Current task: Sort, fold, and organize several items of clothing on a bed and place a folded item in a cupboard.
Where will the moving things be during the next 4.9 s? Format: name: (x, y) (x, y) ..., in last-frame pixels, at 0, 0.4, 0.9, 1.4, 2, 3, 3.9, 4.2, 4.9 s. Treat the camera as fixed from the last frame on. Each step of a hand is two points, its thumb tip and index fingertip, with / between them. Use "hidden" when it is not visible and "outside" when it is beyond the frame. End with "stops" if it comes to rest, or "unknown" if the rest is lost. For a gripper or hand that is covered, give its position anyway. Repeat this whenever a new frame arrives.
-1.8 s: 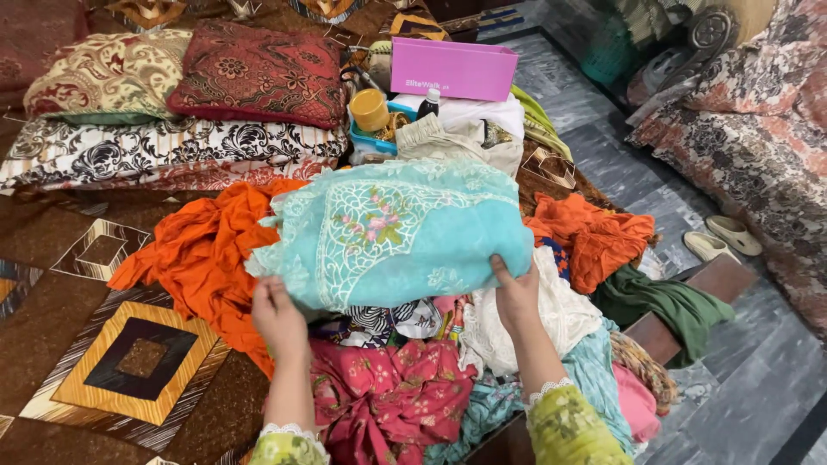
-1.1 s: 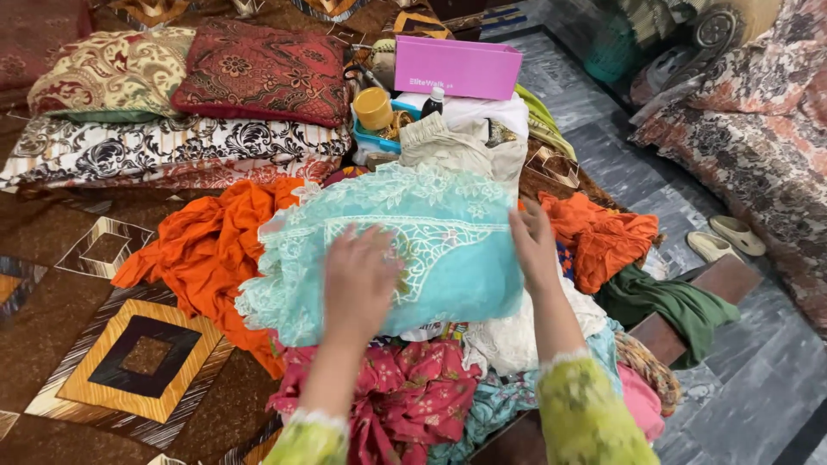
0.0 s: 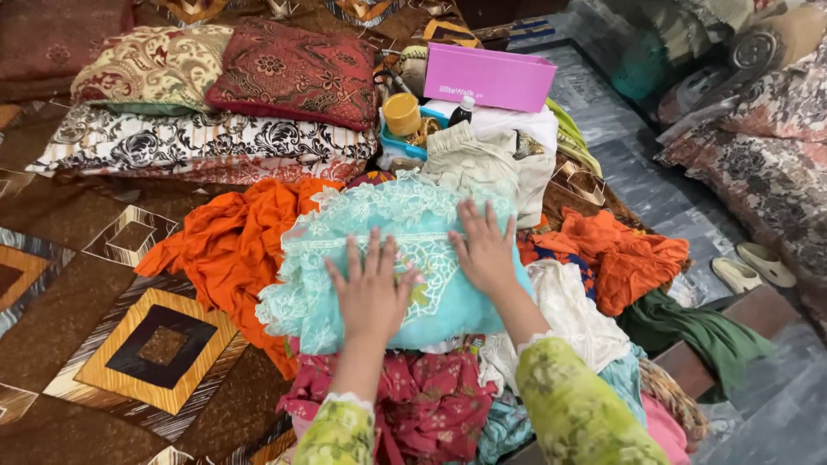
turquoise embroidered lace-trimmed garment: (398, 269) (400, 268) (391, 269) (393, 262) (484, 254) (506, 293) (515, 303) (510, 296) (501, 300)
left hand: (414, 272)/(393, 237) (359, 338)/(363, 340) (319, 312)/(339, 300) (349, 238)/(360, 201) (532, 246)/(513, 200) (485, 260)/(484, 235) (491, 261)/(450, 250) (496, 272)/(462, 281) (480, 256)/(469, 273)
right hand: (450, 237)/(462, 204) (398, 250)/(411, 214) (395, 250)/(400, 218) (398, 265)/(401, 233) (503, 257)/(486, 232) (536, 283)/(555, 274) (548, 284)/(523, 277) (538, 274)/(536, 271) (520, 361)/(525, 324)

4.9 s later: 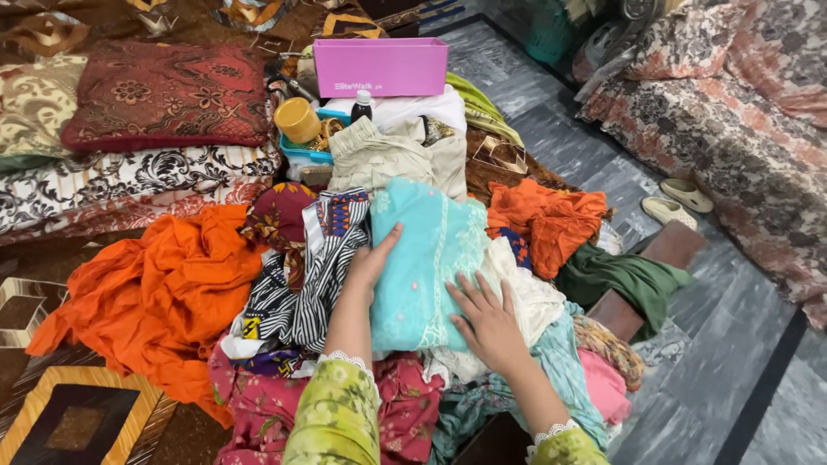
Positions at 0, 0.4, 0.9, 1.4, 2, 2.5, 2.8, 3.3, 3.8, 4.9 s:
turquoise embroidered lace-trimmed garment: (426, 267) (409, 256) (373, 276) (394, 326) (427, 328) (454, 367) outside outside hidden hidden
left hand: (398, 230)/(394, 249) (373, 244)/(376, 244) (314, 287)/(321, 280) (334, 322)/(340, 313) (362, 321)/(373, 305) (370, 345)/(361, 294) (473, 406)/(490, 353) outside outside unknown
right hand: (452, 318)/(450, 284) (461, 339)/(460, 334) (438, 305)/(430, 299) (477, 332)/(453, 325) (507, 329)/(485, 322) (532, 355)/(542, 313) (663, 452)/(667, 398) outside unknown

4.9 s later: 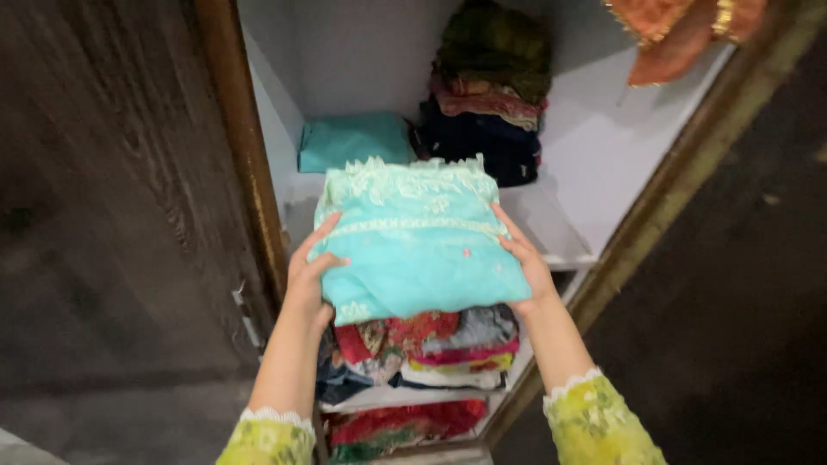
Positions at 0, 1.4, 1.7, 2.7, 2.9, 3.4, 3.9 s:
turquoise embroidered lace-trimmed garment: (416, 240) (406, 112) (406, 113) (394, 119) (394, 120) (397, 116) (423, 120)
left hand: (342, 263)/(341, 215) (372, 108)/(360, 103) (393, 90)/(389, 85) (383, 100)/(382, 93) (388, 108)/(389, 104) (392, 157)/(389, 142) (404, 222)/(398, 216)
right hand: (500, 240)/(491, 208) (443, 113)/(439, 100) (442, 99)/(435, 83) (405, 103)/(404, 101) (407, 108)/(408, 110) (405, 164)/(401, 152) (412, 221)/(407, 213)

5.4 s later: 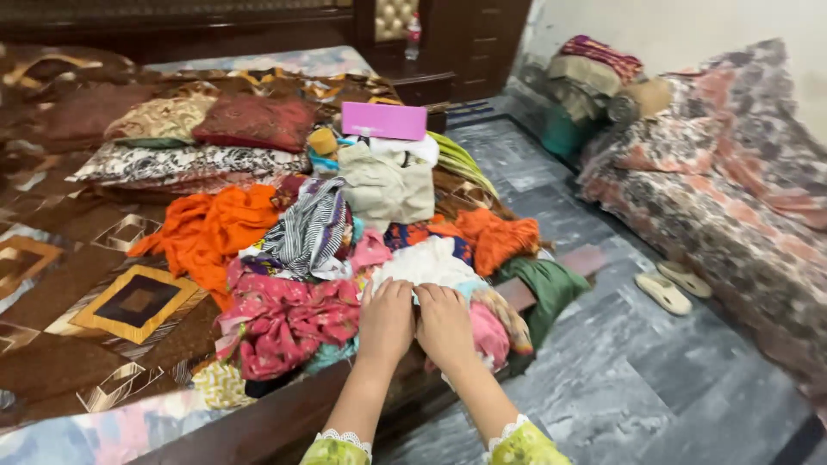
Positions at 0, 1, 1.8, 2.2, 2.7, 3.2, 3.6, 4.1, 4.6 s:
plain turquoise trousers: (355, 231) (350, 221) (379, 228) (376, 231) (414, 229) (428, 164) (396, 204) (390, 219) (388, 223)
black-and-white striped garment: (304, 232) (296, 224) (277, 205) stops
left hand: (406, 301)/(408, 285) (338, 250)/(330, 236) (378, 244)/(372, 243) (411, 257)/(411, 253) (370, 219)/(366, 208) (345, 142)/(346, 135) (305, 216)/(313, 202) (320, 226)/(323, 223) (328, 224)/(327, 196)
right hand: (422, 309)/(417, 286) (369, 251)/(368, 228) (422, 248)/(425, 242) (410, 244)/(410, 248) (467, 201)/(458, 204) (482, 148)/(481, 131) (449, 241)/(440, 238) (426, 257)/(419, 250) (397, 238)/(396, 216)

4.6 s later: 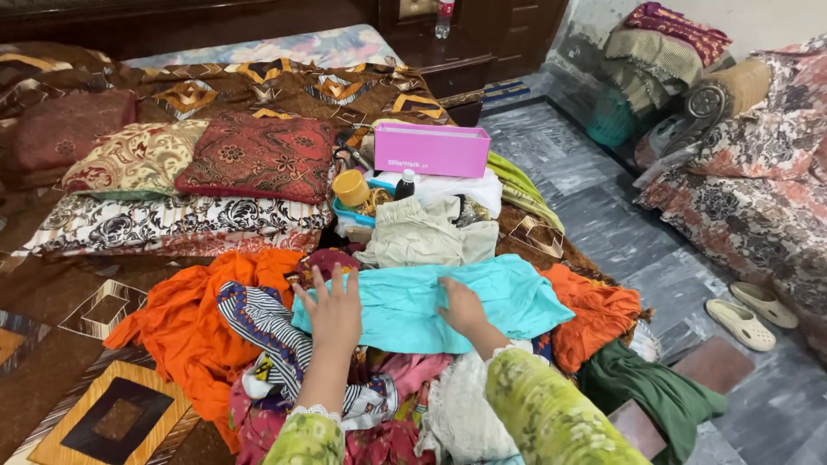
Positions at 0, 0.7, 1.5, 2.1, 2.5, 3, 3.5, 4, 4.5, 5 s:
plain turquoise trousers: (429, 305) (430, 316) (438, 325) (439, 315) (440, 322) (434, 320) (442, 318) (434, 317) (442, 315) (446, 309)
left hand: (355, 304)/(357, 267) (360, 295)/(364, 277) (405, 317)/(386, 301) (327, 267)/(332, 262) (334, 310)/(341, 309) (343, 362)/(357, 300) (351, 339)/(341, 311) (333, 328)/(338, 317) (351, 312)/(347, 302) (355, 307)/(355, 297)
right hand: (439, 310)/(439, 282) (507, 323)/(502, 312) (422, 368)/(418, 318) (526, 312)/(520, 296) (526, 320)/(530, 311) (498, 321)/(509, 305) (514, 336)/(518, 330) (504, 355)/(502, 341) (505, 351)/(508, 341) (443, 341)/(442, 329)

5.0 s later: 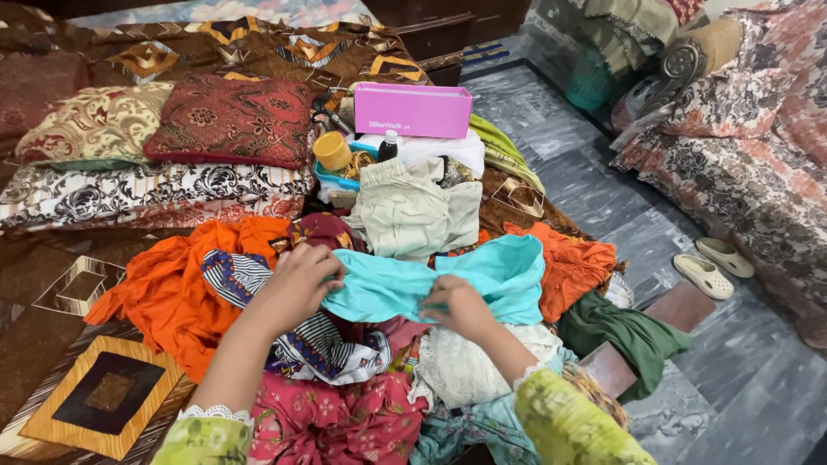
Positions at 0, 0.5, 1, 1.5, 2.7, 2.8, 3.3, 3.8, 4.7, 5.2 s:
plain turquoise trousers: (429, 284) (416, 286) (409, 293) (409, 288) (419, 297) (418, 299) (414, 279) (422, 272) (428, 267) (426, 307)
left hand: (338, 288)/(337, 278) (317, 309)/(323, 300) (311, 313)/(319, 303) (326, 317)/(315, 295) (325, 293)/(317, 283) (327, 296)/(317, 285) (316, 240)/(316, 227) (304, 229)/(304, 212) (291, 291)/(293, 269) (310, 335)/(298, 325)
right hand: (428, 316)/(427, 304) (455, 290)/(456, 289) (469, 336)/(462, 326) (472, 323)/(475, 321) (476, 308)/(476, 304) (478, 316)/(479, 313) (487, 328)/(485, 311) (501, 301)/(508, 292) (532, 321)/(531, 316) (528, 344)/(525, 343)

